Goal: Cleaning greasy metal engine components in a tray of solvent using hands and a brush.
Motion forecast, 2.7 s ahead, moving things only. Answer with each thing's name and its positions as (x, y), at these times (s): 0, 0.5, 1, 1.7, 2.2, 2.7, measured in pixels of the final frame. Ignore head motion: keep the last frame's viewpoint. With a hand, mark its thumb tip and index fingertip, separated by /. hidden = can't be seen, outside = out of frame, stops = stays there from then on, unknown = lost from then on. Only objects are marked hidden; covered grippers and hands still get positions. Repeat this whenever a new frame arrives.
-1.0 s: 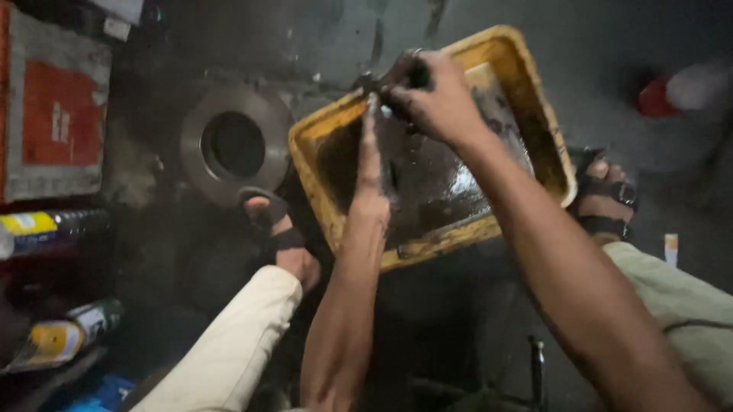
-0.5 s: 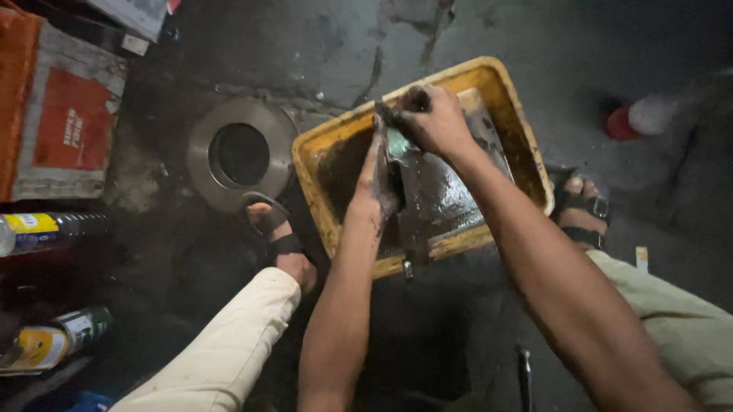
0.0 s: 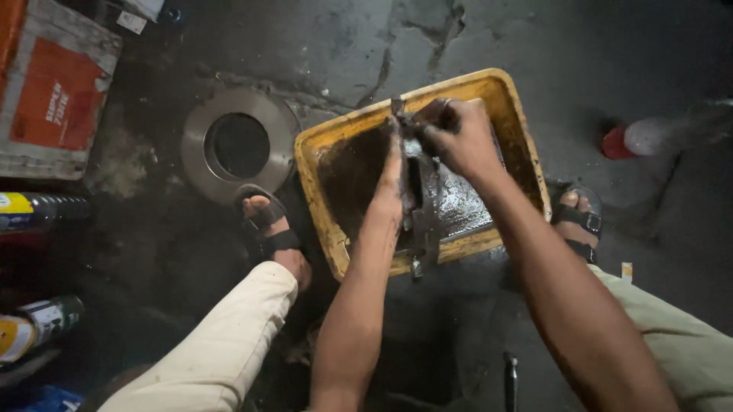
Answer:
dark greasy metal bracket: (421, 195) (408, 180) (390, 147) (405, 163) (407, 163) (416, 155)
small cleaning brush: (435, 112) (433, 110) (429, 148) (450, 199) (448, 195) (454, 177)
left hand: (387, 122)/(426, 126) (381, 109)/(416, 117) (359, 112)/(407, 129) (375, 109)/(404, 113) (377, 105)/(403, 111) (385, 98)/(411, 95)
right hand: (426, 131)/(428, 118) (411, 125)/(407, 114) (407, 169)/(397, 156) (435, 215)/(427, 195) (431, 208)/(419, 188) (443, 197)/(440, 189)

